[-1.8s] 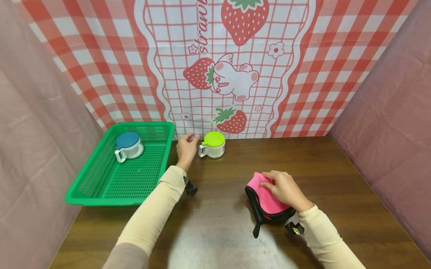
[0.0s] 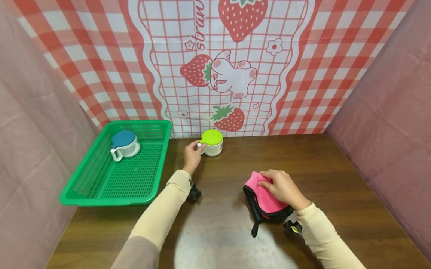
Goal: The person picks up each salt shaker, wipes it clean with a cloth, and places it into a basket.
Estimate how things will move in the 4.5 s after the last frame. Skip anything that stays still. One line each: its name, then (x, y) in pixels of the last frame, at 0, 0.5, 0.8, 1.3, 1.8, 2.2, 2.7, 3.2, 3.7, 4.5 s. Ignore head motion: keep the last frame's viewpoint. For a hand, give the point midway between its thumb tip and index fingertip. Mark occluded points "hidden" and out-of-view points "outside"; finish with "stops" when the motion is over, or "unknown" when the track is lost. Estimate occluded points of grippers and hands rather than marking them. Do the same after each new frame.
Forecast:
salt shaker with lime green lid: (212, 142) (212, 143) (214, 146) (217, 150) (222, 159) (226, 163) (227, 165) stops
pink cloth with black trim: (267, 199) (267, 198) (267, 197) (266, 197) (267, 195) (265, 193) (263, 193) (257, 193) (251, 193) (246, 197)
left hand: (207, 142) (208, 145) (210, 148) (212, 152) (217, 160) (221, 166) (223, 170) (223, 171) stops
right hand: (261, 180) (261, 179) (262, 179) (261, 178) (263, 175) (263, 173) (260, 173) (256, 174) (249, 174) (241, 177)

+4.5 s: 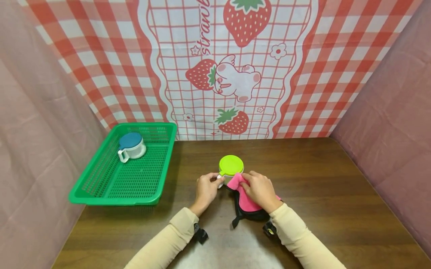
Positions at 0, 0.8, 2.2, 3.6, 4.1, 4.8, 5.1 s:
pink cloth with black trim: (249, 200) (250, 202) (240, 204) (246, 197) (246, 199) (252, 196) (255, 193)
right hand: (244, 180) (244, 183) (241, 185) (243, 180) (245, 183) (251, 178) (250, 174)

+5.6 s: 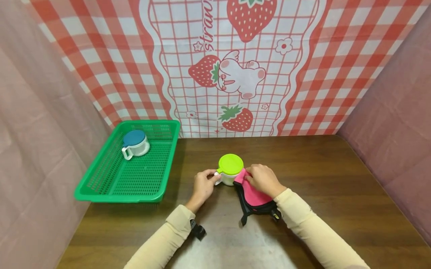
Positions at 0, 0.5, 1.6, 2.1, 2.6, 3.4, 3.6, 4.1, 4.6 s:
salt shaker with lime green lid: (230, 169) (231, 169) (232, 172) (232, 172) (233, 172) (233, 172) (233, 172) (232, 174) (233, 178)
pink cloth with black trim: (255, 194) (255, 199) (258, 200) (260, 202) (263, 202) (253, 206) (254, 206) (257, 204) (262, 202)
right hand: (250, 177) (251, 181) (253, 183) (253, 184) (259, 184) (252, 186) stops

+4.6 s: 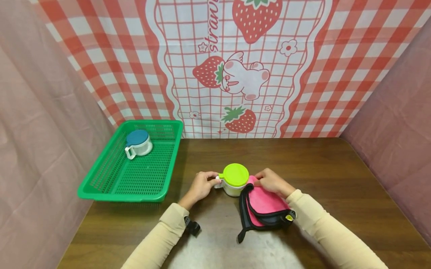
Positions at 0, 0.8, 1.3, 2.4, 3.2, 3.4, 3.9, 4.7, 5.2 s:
salt shaker with lime green lid: (235, 179) (236, 185) (236, 184) (235, 185) (235, 184) (235, 185) (236, 188) stops
pink cloth with black trim: (264, 204) (268, 199) (265, 194) (268, 206) (268, 202) (268, 201) (266, 194) (262, 188) (262, 186)
right hand: (256, 185) (257, 178) (253, 173) (257, 183) (257, 178) (257, 178) (252, 173) (244, 173) (243, 170)

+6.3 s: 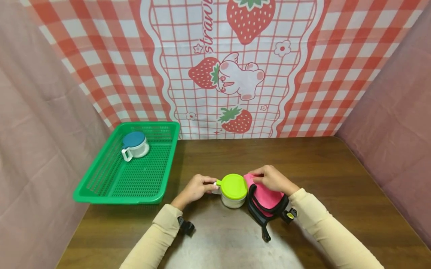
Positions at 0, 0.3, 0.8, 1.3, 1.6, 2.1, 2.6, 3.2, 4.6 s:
pink cloth with black trim: (267, 200) (266, 197) (262, 192) (256, 185) (252, 181) (249, 177) (248, 176) (247, 176) (264, 188)
right hand: (253, 177) (251, 175) (244, 172) (237, 169) (230, 170) (229, 169) (227, 169) (226, 171) (244, 175)

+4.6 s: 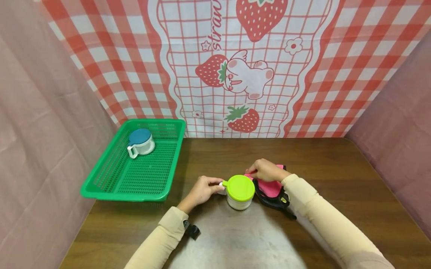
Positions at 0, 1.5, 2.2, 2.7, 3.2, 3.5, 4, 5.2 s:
salt shaker with lime green lid: (240, 191) (241, 191) (239, 178) (239, 179) (239, 179) (238, 175) stops
pink cloth with black trim: (270, 190) (273, 197) (271, 194) (270, 197) (270, 198) (268, 194) (266, 198) (248, 213)
left hand: (229, 185) (230, 185) (228, 176) stops
right hand: (250, 176) (257, 175) (261, 170) (261, 173) (261, 174) (261, 171) (261, 175) (247, 189)

